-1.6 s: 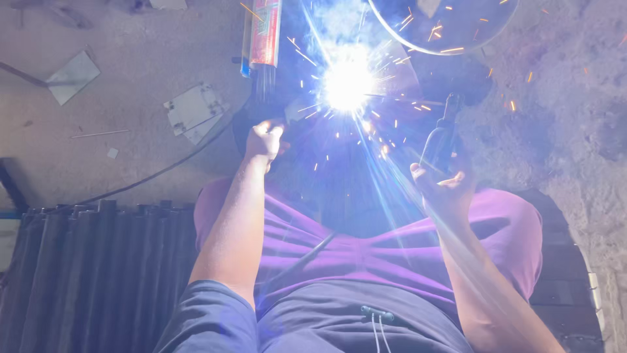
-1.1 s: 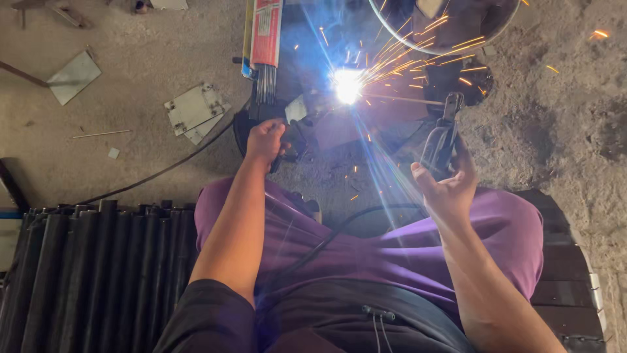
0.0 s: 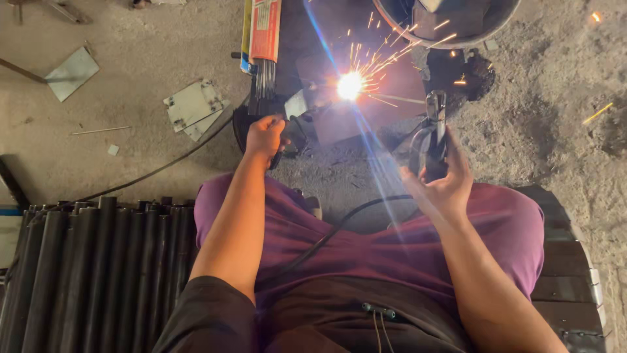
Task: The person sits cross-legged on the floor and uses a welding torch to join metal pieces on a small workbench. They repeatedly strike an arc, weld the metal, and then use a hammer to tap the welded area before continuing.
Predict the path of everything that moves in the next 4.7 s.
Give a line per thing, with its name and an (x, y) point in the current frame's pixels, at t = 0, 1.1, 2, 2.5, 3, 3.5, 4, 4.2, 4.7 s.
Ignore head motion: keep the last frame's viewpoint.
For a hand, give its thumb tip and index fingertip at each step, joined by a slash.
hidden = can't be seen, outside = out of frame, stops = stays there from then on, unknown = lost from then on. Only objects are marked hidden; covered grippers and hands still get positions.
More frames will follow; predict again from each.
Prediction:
black welding electrode holder with rod: (434, 140) (532, 245) hidden hidden hidden hidden hidden hidden hidden
rusty steel plate with welded bracket: (355, 98) (362, 93) (529, 107) outside outside (592, 297) hidden hidden hidden
curved rusty steel plate: hidden hidden hidden hidden hidden hidden hidden (308, 145) (289, 168)
left hand: (283, 121)/(284, 117) (290, 101)/(294, 114) (432, 6)/(452, 34) (514, 64)/(507, 105) (398, 68)/(399, 89) (338, 63)/(342, 78) (276, 133)/(280, 138) (293, 164)/(294, 169) (304, 179)/(298, 183)
right hand: (407, 169)/(441, 128) (542, 241)/(518, 245) (613, 185)/(575, 170) outside (610, 318)/(587, 300) (568, 261)/(559, 256) outside (579, 201)/(580, 198) (483, 207)/(479, 190)

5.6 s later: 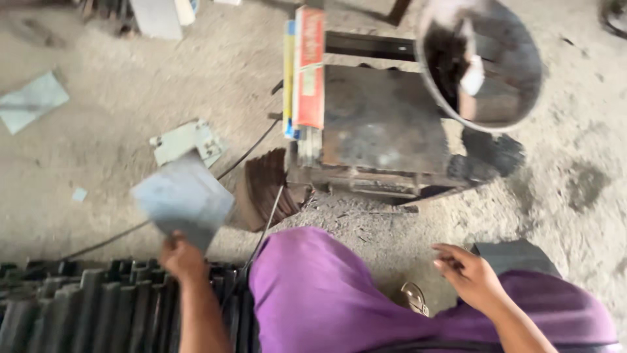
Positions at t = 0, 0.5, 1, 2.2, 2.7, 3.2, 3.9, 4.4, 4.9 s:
curved rusty steel plate: (184, 199) (409, 130) (389, 144) (395, 140) stops
small rusty metal bracket: hidden (500, 117) (500, 117) (470, 123) (504, 113) (470, 110) hidden hidden hidden
small gray bent metal bracket: hidden hidden hidden hidden hidden hidden (460, 113) (462, 115) (456, 222)
left hand: (179, 230)/(179, 229) (347, 158)/(359, 150) (364, 189)/(383, 174) (380, 194)/(380, 174) (379, 175)/(376, 167) (372, 178)/(368, 174) (379, 184)/(375, 176) (379, 186)/(375, 180) (440, 210)/(445, 219)
right hand: (439, 266)/(434, 249) (475, 226)/(469, 208) (482, 142)/(480, 137) (490, 134)/(500, 121) (525, 108)/(532, 101) (496, 110)/(501, 102) (451, 132)/(451, 96) (475, 112)/(467, 104) (468, 238)/(469, 245)

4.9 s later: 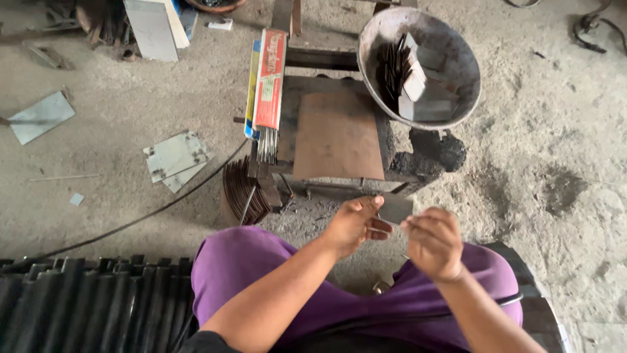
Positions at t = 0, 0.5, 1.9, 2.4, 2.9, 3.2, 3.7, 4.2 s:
black welding electrode holder with rod: hidden hidden hidden (527, 201) (452, 218) (437, 216) (423, 213) (419, 213)
small gray bent metal bracket: (395, 209) (347, 175) (341, 174) stops
left hand: (380, 199)/(390, 208) (336, 192)/(338, 190) (335, 183)/(334, 182) stops
right hand: (402, 223)/(404, 230) (446, 255)/(458, 233) (624, 200)/(609, 196) (483, 208)/(529, 191) (417, 230)/(460, 207) (403, 231)/(449, 197) (392, 232)/(435, 194) (391, 233)/(429, 196)

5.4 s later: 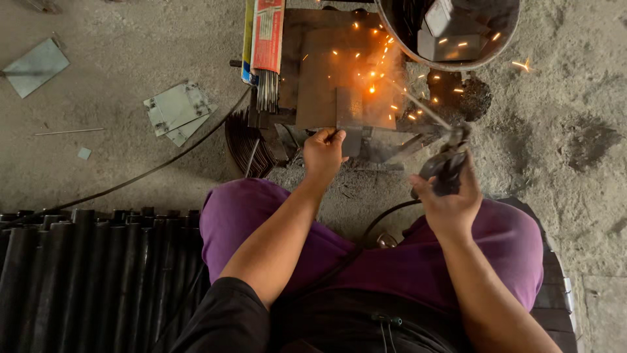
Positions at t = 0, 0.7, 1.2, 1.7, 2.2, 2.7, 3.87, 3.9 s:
right hand: (413, 177)/(443, 153) (413, 173)/(458, 141) (412, 170)/(438, 145) (411, 174)/(439, 146) (412, 172)/(444, 141) (417, 170)/(440, 145) (419, 170)/(436, 150) (419, 170)/(436, 150)

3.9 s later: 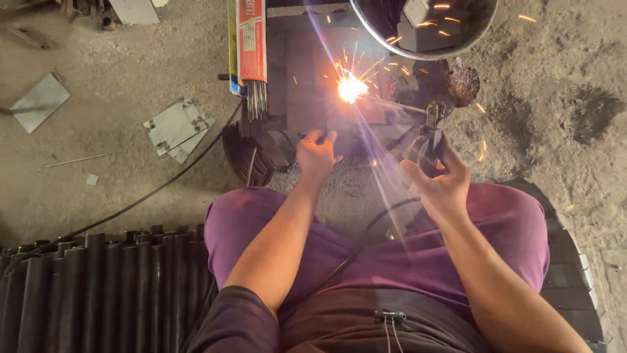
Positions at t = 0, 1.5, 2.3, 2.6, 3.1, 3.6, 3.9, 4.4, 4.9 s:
black welding electrode holder with rod: (428, 145) (296, 199) (326, 164) (323, 176) (292, 191) (295, 191) (295, 193) (351, 140) (297, 192)
small gray bent metal bracket: (338, 123) (359, 111) (362, 105) (358, 108) (361, 110) (363, 110) (362, 107) (361, 107) (356, 107)
left hand: (334, 133)/(330, 133) (354, 145)/(351, 163) (359, 151)/(345, 168) (356, 149)/(349, 166) (364, 149)/(354, 161) (364, 148)/(355, 159) (363, 147)/(355, 158) (362, 145)/(354, 167) (360, 145)/(358, 155)
right hand: (405, 163)/(419, 141) (304, 218)/(299, 196) (323, 189)/(335, 160) (329, 191)/(333, 162) (303, 208)/(303, 190) (309, 210)/(305, 191) (307, 209)/(304, 190) (345, 173)/(363, 137) (307, 208)/(307, 187)

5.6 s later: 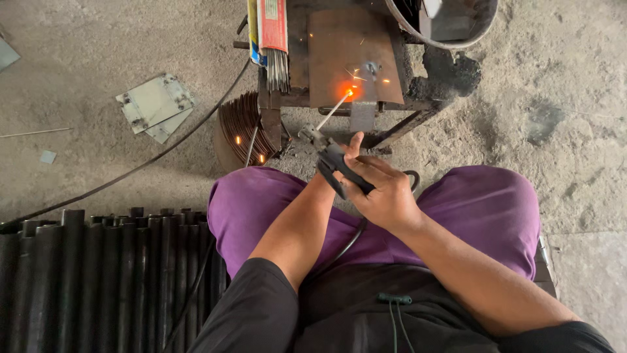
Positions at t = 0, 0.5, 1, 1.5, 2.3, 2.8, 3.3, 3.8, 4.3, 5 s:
black welding electrode holder with rod: (335, 162) (331, 163) (331, 160) (326, 166) (327, 166) (324, 161) (321, 163) (326, 158) (482, 129) (448, 135)
small gray bent metal bracket: (363, 99) (363, 99) (363, 100) (363, 100) (362, 101) (362, 102) (358, 102) (354, 103) (350, 104) (345, 105)
left hand: (362, 138)/(357, 139) (364, 125)/(359, 128) (367, 126)/(362, 128) (380, 132)/(377, 131) (379, 135)/(377, 133) (373, 141)/(371, 138) (374, 137)/(372, 133) (366, 143)/(364, 139) (345, 178)/(343, 171) (340, 176)/(338, 176)
right hand: (347, 181)/(349, 161) (345, 181)/(347, 173) (339, 182)/(345, 159) (333, 182)/(335, 159) (334, 184)/(335, 158) (331, 180)/(334, 156) (330, 184)/(332, 157) (336, 174)/(339, 148) (477, 140)/(494, 118) (433, 153)/(453, 126)

